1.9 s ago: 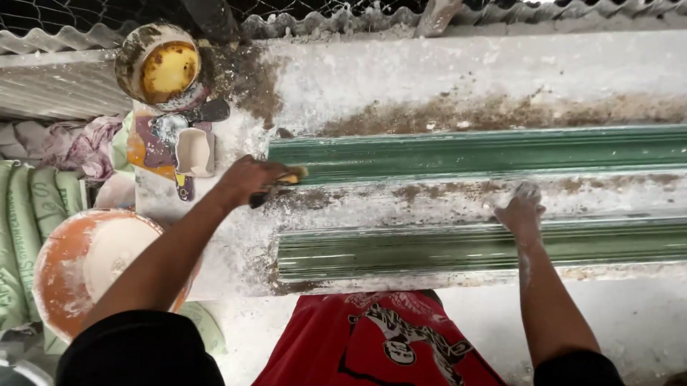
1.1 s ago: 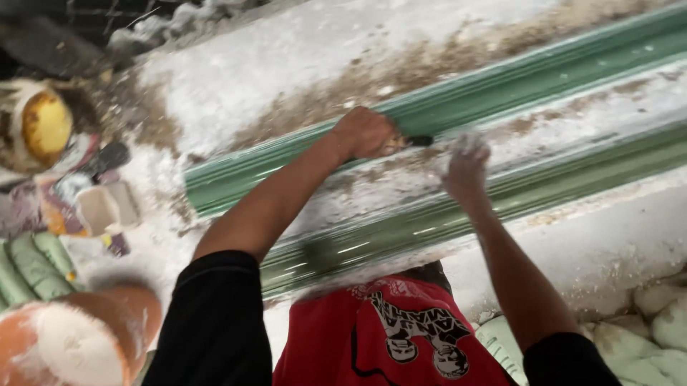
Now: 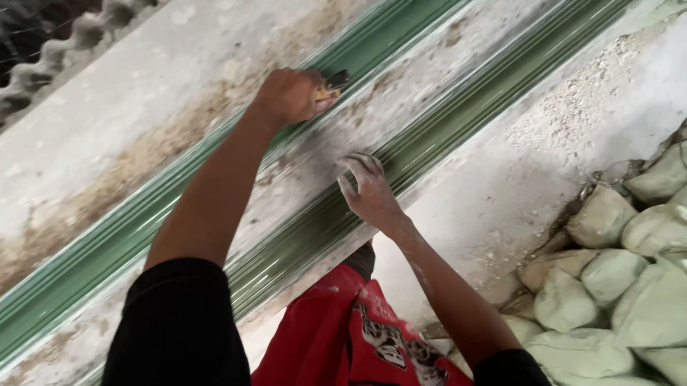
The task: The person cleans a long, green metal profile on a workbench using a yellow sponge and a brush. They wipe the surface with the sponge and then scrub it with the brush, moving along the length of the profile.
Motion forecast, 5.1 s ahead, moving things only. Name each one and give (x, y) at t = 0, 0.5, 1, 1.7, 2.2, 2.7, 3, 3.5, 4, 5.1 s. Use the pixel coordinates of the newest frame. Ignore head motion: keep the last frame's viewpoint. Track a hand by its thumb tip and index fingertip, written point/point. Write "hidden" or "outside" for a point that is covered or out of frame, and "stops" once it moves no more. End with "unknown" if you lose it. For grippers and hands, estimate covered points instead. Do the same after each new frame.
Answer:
wooden paintbrush with black handle tip: (325, 93) outside outside outside outside (370, 10) (247, 96) (84, 228) outside outside
left hand: (331, 104)/(316, 91) outside outside outside outside outside/(359, 2) (257, 90)/(236, 83) (95, 224)/(73, 208) outside outside
right hand: (341, 179)/(341, 160) (499, 38)/(496, 23) outside outside outside outside (392, 104)/(394, 79) (325, 147)/(342, 127) (288, 173)/(300, 153) (166, 268)/(180, 243)

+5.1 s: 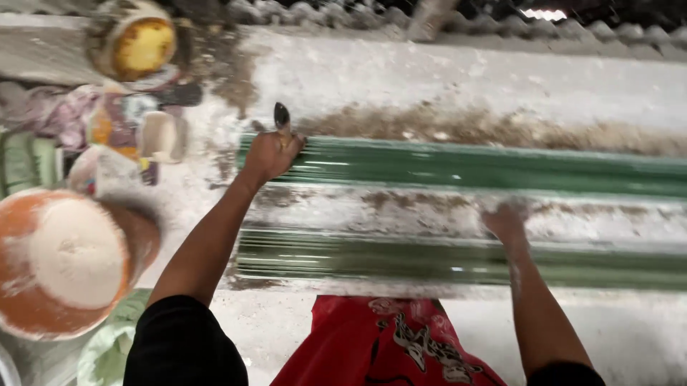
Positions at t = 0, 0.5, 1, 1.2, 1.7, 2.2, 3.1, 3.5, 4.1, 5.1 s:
wooden paintbrush with black handle tip: (284, 134) (522, 134) outside outside outside outside outside outside outside (293, 145)
left hand: (303, 137)/(292, 152) (531, 140)/(507, 147) outside outside outside outside outside outside outside/(677, 167) (305, 142)/(287, 141)
right hand: (482, 216)/(493, 205) (510, 220)/(518, 207) outside outside outside outside outside outside outside (444, 219)/(438, 212)

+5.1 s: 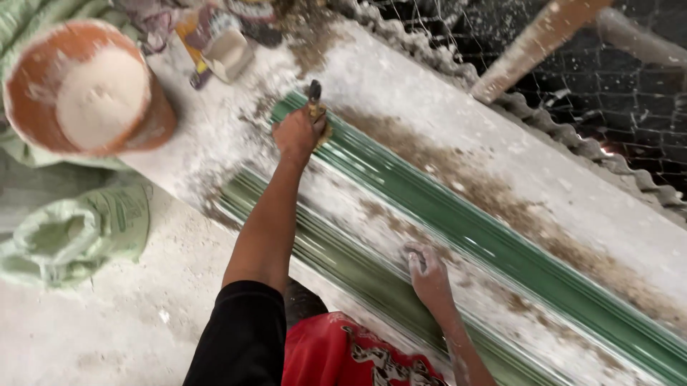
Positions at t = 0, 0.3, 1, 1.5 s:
wooden paintbrush with black handle tip: (316, 112) (278, 65) outside outside
left hand: (328, 119)/(314, 111) (284, 78)/(277, 74) outside outside
right hand: (413, 255)/(411, 246) (353, 207)/(351, 199) (336, 210)/(339, 201) (315, 165)/(315, 157)

